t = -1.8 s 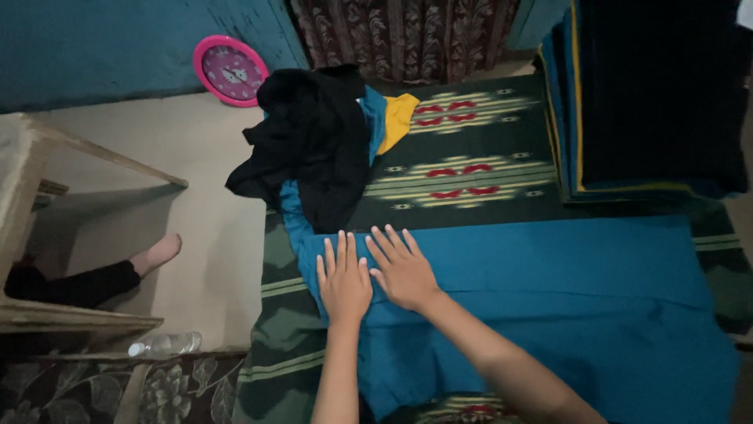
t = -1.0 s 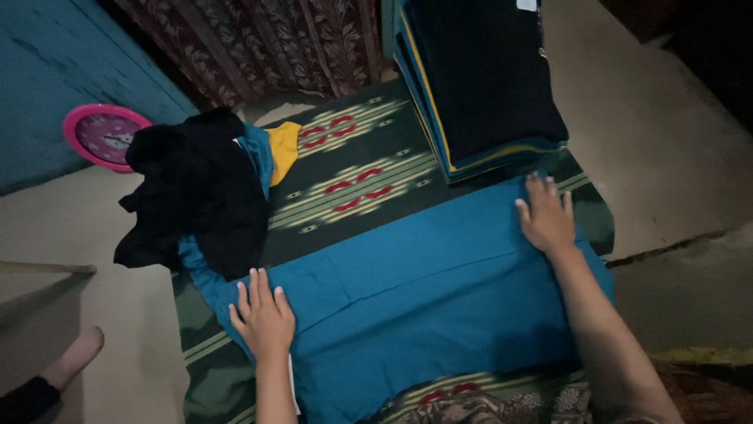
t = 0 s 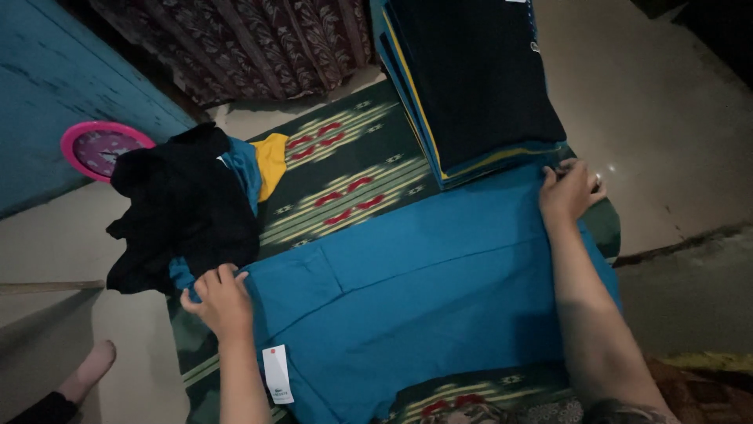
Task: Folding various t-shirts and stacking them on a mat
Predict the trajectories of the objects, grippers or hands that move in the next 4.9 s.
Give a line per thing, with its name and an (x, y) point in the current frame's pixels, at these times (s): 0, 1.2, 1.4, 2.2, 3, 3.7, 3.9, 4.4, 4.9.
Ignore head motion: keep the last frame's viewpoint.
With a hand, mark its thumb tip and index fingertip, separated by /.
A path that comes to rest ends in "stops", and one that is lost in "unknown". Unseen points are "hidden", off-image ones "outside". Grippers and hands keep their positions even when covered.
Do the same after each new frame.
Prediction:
teal t-shirt with white tag: (418, 289) (429, 302) (427, 300) (432, 296) (416, 283) stops
left hand: (245, 271)/(230, 271) (260, 398)/(244, 394) (286, 390)/(281, 381) (245, 406)/(242, 408) (346, 312)/(317, 297) (319, 382)/(266, 357) (318, 397)/(257, 367) outside/(322, 415) outside
right hand: (549, 167)/(564, 168) (541, 228)/(558, 210) (540, 228)/(558, 210) (538, 229)/(556, 211) (386, 313)/(373, 289) (537, 262)/(554, 228) (554, 269)/(567, 238) (607, 334)/(591, 299) (594, 345)/(581, 316)

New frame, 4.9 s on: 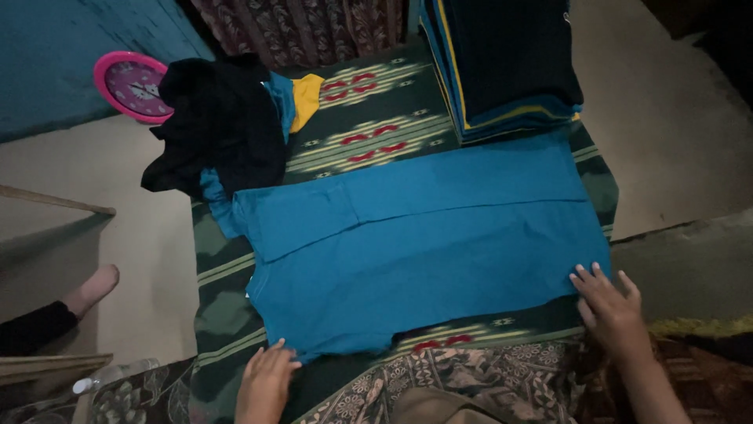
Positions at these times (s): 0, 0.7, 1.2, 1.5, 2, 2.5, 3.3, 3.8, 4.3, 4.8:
teal t-shirt with white tag: (424, 238) (425, 238) (413, 220) (426, 211) (419, 210) (416, 214) (410, 216) (412, 211) (421, 208) (421, 208)
left hand: (293, 368)/(293, 360) (260, 355)/(263, 347) (264, 262)/(246, 255) (268, 299)/(251, 285) (255, 301)/(241, 280) (241, 293)/(222, 287) (381, 240)/(368, 225) (372, 228)/(367, 214) (436, 226)/(427, 198) (427, 226)/(423, 207)
right hand: (584, 309)/(575, 278) (644, 261)/(639, 247) (574, 200)/(588, 193) (604, 207)/(619, 216) (597, 211)/(606, 231) (592, 214)/(598, 219) (568, 192)/(583, 192) (565, 187)/(581, 174) (458, 224)/(450, 193) (541, 184)/(542, 157)

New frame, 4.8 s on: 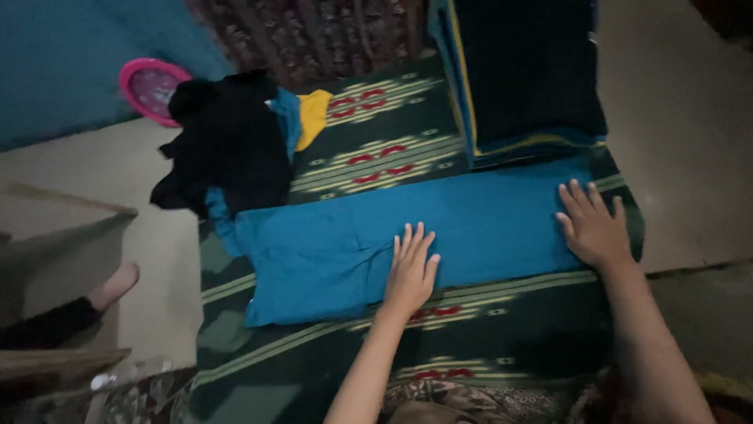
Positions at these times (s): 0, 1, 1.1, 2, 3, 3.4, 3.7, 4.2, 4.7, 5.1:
left hand: (436, 256)/(433, 234) (298, 271)/(281, 252) (289, 274)/(272, 261) (285, 238)/(278, 246) (297, 277)/(277, 254) (287, 260)/(276, 231) (288, 264)/(265, 247) (286, 293)/(266, 266) (305, 294)/(278, 272) (306, 293)/(283, 271)
right hand: (560, 216)/(562, 187) (363, 316)/(346, 275) (369, 307)/(351, 280) (372, 267)/(370, 264) (372, 265)/(367, 266) (374, 262)/(370, 260) (378, 257)/(370, 257) (368, 272)/(382, 284) (375, 260)/(381, 260) (377, 263)/(381, 256)

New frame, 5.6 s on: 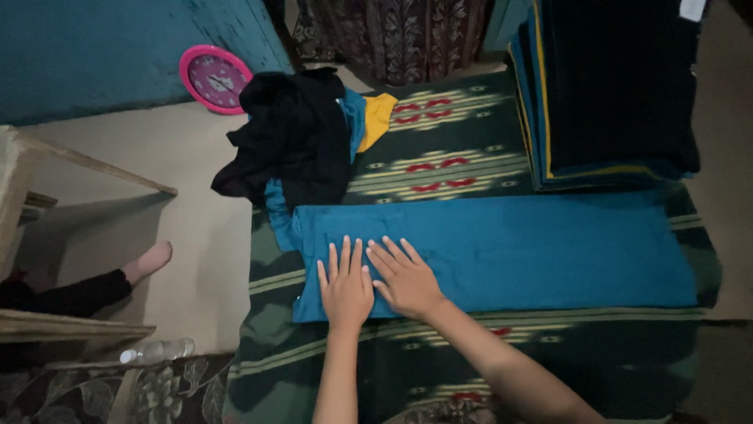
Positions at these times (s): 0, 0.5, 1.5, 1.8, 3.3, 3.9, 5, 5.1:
teal t-shirt with white tag: (488, 256) (488, 256) (497, 250) (503, 249) (385, 263) (386, 258) (408, 250) (426, 251)
left hand: (363, 267)/(359, 241) (365, 272)/(339, 244) (521, 284)/(503, 245) (525, 283)/(507, 245) (314, 249)/(306, 248) (314, 252)/(299, 236) (479, 181)/(477, 185) (496, 186)/(494, 187)
right hand: (373, 281)/(368, 249) (497, 234)/(501, 207) (641, 240)/(651, 241) (647, 237)/(655, 241) (473, 322)/(454, 286) (476, 312)/(458, 280) (491, 297)/(467, 263) (516, 299)/(493, 264)

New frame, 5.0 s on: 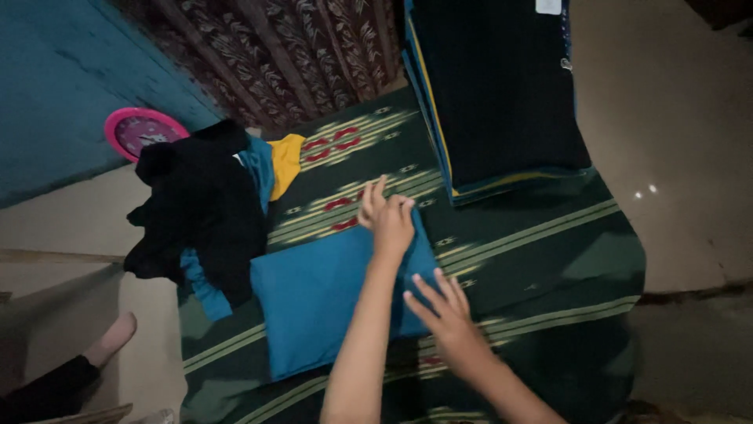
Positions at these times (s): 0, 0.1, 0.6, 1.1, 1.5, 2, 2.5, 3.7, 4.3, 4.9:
teal t-shirt with white tag: (344, 294) (365, 290) (381, 290) (381, 290) (381, 290) (381, 290) (381, 290) (381, 290) (380, 279) (377, 301)
left hand: (411, 205)/(411, 208) (429, 205)/(429, 206) (414, 234)/(412, 218) (436, 249)/(415, 225) (325, 273)/(308, 252) (358, 295)/(332, 270) (361, 357)/(331, 315) (350, 360)/(331, 318) (301, 350)/(308, 328) (271, 264)/(261, 262)
right hand: (437, 324)/(405, 295) (464, 320)/(434, 288) (425, 252)/(431, 219) (433, 244)/(428, 212) (430, 245)/(428, 216) (417, 296)/(419, 255) (432, 307)/(437, 259) (481, 319)/(449, 281) (500, 285)/(476, 274) (441, 226)/(435, 205)

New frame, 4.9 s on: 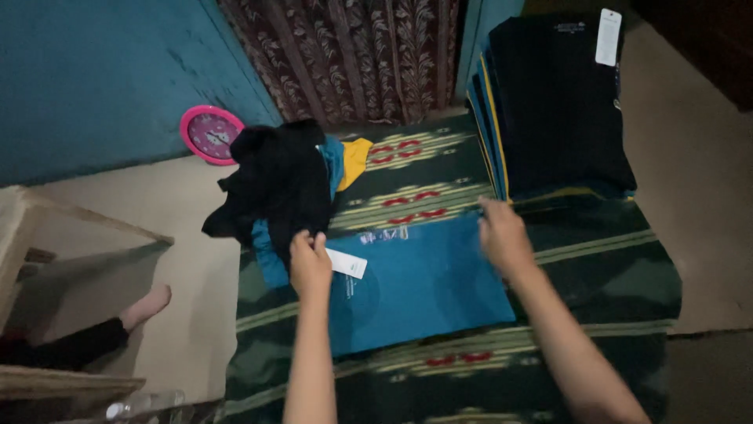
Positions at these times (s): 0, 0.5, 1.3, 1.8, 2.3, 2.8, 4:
left hand: (320, 236)/(308, 235) (406, 253)/(395, 232) (447, 275)/(433, 250) (365, 326)/(352, 301) (363, 326)/(350, 303) (360, 327)/(348, 304) (364, 317)/(321, 306)
right hand: (482, 221)/(479, 202) (415, 254)/(406, 231) (451, 273)/(455, 242) (455, 272)/(462, 242) (361, 273)/(368, 245) (353, 255)/(353, 236) (357, 248)/(352, 237)

